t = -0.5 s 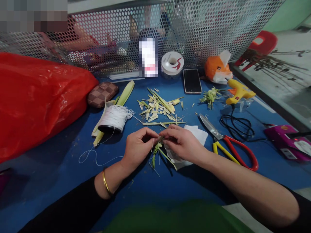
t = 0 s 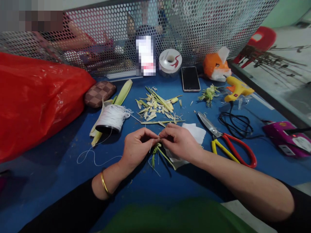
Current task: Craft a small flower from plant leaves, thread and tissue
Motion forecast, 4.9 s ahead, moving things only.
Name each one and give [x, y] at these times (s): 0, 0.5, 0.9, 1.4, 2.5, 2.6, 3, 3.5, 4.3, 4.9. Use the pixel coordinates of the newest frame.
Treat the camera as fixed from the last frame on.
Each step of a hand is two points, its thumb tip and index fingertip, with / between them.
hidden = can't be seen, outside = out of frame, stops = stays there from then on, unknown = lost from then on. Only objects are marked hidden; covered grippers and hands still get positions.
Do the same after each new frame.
white thread strand: [152, 144] [150, 143] [146, 141] [147, 141] [150, 146] stops
left hand: [159, 139]/[157, 139] [161, 139]/[156, 139] [159, 137]/[153, 136] [159, 138]/[154, 137] [152, 138]/[155, 139] [150, 138]/[155, 139] [153, 138]/[155, 140] stops
right hand: [163, 139]/[161, 142] [162, 140]/[160, 143] [163, 140]/[161, 143] [161, 139]/[157, 140] [162, 139]/[161, 141] [163, 138]/[161, 141] [161, 141]/[160, 143] [163, 136]/[154, 134] [162, 134]/[158, 133] [162, 136]/[163, 137]

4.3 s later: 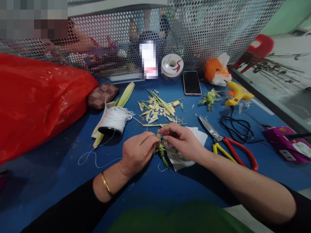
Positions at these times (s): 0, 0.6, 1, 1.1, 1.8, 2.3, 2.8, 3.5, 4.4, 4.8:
white thread strand: [155, 148] [155, 148] [155, 148] [155, 147] [157, 144] [160, 142] [159, 143] [155, 147] [154, 147] [156, 145]
right hand: [165, 137]/[161, 136] [165, 139]/[165, 140] [164, 140]/[158, 139] [164, 139]/[159, 141] [163, 141]/[159, 142] [166, 139]/[165, 140] [164, 139]/[162, 142] [166, 140]/[163, 144] [165, 139]/[167, 141] [165, 136]/[169, 136]

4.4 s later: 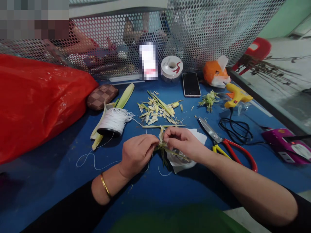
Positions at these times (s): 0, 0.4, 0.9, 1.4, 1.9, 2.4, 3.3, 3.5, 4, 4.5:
small woven green leaf flower: [162, 147] [161, 147] [161, 148] [162, 145] [162, 147] [165, 152] [161, 147] [163, 144] [171, 148] [160, 149]
white thread strand: [154, 149] [156, 147] [154, 148] [155, 144] [156, 143] [153, 144] [154, 141] [156, 142] [99, 179] [99, 179]
left hand: [156, 142]/[159, 144] [156, 142]/[159, 145] [156, 142]/[158, 144] [153, 141]/[154, 145] [155, 141]/[154, 145] [160, 144]/[155, 149] [159, 140]/[156, 145] [159, 141]/[157, 147] [168, 144]/[163, 141] [169, 144]/[168, 144]
right hand: [165, 140]/[167, 143] [165, 138]/[169, 138] [169, 138]/[171, 144] [178, 139]/[182, 143] [168, 131]/[172, 142] [166, 132]/[171, 141] [162, 140]/[164, 144] [159, 147]/[161, 149] [174, 133]/[174, 139] [166, 139]/[169, 145]

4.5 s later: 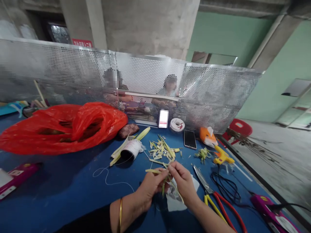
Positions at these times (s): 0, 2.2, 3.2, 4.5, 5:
scissors with red and yellow handles: hidden [223, 197] [187, 198] stops
left hand: [171, 168]/[169, 174] [162, 170]/[165, 173] [167, 174]/[165, 176] stops
right hand: [169, 165]/[170, 173] [222, 207]/[220, 187] [182, 205]/[179, 188] [183, 211]/[180, 190] [182, 209]/[179, 191]

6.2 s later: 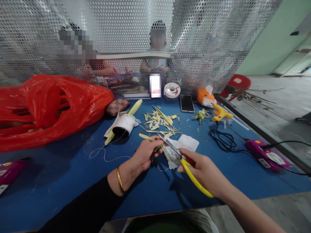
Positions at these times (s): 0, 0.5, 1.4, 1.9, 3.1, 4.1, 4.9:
small woven green leaf flower: [156, 147] [158, 144] [166, 143] [142, 123] [145, 125] stops
scissors with red and yellow handles: [184, 160] [191, 150] [178, 131] [181, 132] [173, 143] stops
left hand: [166, 142]/[164, 143] [167, 139]/[165, 140] [171, 144]/[167, 142] [146, 122]/[142, 122] [150, 125]/[146, 125] stops
right hand: [177, 167]/[176, 160] [183, 157]/[180, 147] [167, 137]/[169, 128] [175, 138]/[174, 131] [167, 145]/[163, 146] stops

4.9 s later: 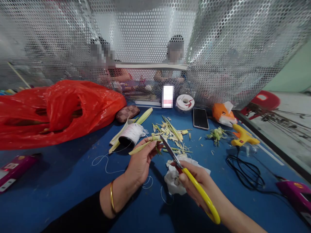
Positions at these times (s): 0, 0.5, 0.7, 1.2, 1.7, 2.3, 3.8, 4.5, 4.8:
small woven green leaf flower: [155, 140] [162, 143] [174, 156] [180, 172] [180, 167] [155, 139] [159, 145] [163, 144] [162, 143]
scissors with red and yellow handles: [182, 168] [192, 161] [202, 155] [200, 157] [208, 156] [192, 166] [186, 170] stops
left hand: [159, 141]/[156, 140] [165, 145]/[161, 145] [173, 152]/[170, 159] [180, 166]/[176, 170] [179, 163]/[179, 168] [156, 142]/[152, 141] [158, 145]/[157, 138] [168, 154]/[165, 142] [159, 140]/[160, 141]
right hand: [177, 172]/[170, 169] [186, 163]/[180, 155] [190, 158]/[189, 145] [186, 160]/[186, 147] [189, 159]/[194, 146] [181, 174]/[182, 154] [177, 173]/[176, 163] [178, 171]/[177, 163] [179, 174]/[176, 161]

